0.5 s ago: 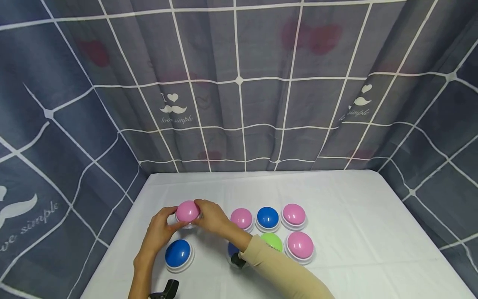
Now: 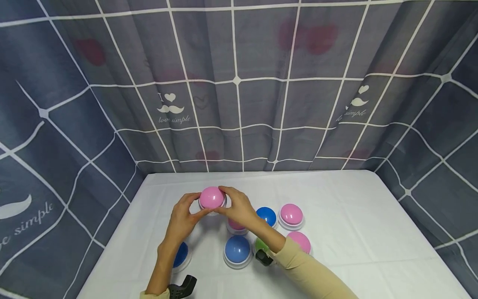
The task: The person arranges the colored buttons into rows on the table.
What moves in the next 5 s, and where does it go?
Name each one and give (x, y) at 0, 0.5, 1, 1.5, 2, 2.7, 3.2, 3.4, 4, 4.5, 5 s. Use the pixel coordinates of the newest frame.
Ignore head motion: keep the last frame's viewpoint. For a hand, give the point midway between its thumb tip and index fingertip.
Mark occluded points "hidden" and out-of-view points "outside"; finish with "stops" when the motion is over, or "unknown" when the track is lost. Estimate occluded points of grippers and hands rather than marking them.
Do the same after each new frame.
pink dome button with white base: (212, 199) (240, 195) (261, 197) (283, 202) (308, 209) (319, 216) (319, 220) (319, 220) stops
left hand: (204, 204) (234, 199) (255, 201) (277, 206) (304, 216) (317, 225) (316, 230) (316, 229) (316, 229) (316, 226) (280, 202)
right hand: (213, 200) (244, 197) (266, 199) (290, 205) (315, 212) (326, 220) stops

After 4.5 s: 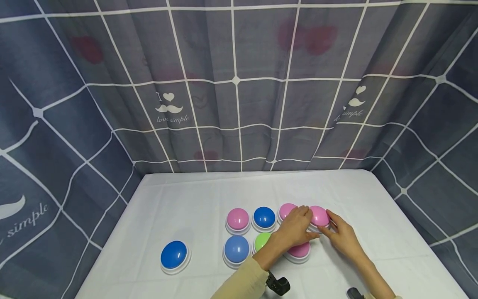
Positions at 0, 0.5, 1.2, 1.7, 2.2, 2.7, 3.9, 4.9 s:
blue dome button with white base: (175, 257) (175, 257) (175, 257) (175, 257) (175, 257) (174, 256) (194, 239) (266, 226)
left hand: (315, 225) (280, 202) (244, 213) (168, 243) (164, 258) (164, 267) (183, 249) (257, 231)
right hand: (325, 221) (324, 220) (322, 217) (290, 207) (211, 225) (177, 260) (196, 239) (270, 229)

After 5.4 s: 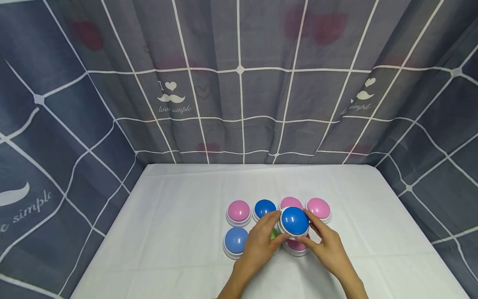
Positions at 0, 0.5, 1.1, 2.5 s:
blue dome button with white base: (294, 223) (316, 225) (328, 229) hidden
left hand: (286, 226) (307, 228) (320, 232) unknown
right hand: (300, 226) (324, 230) (333, 234) unknown

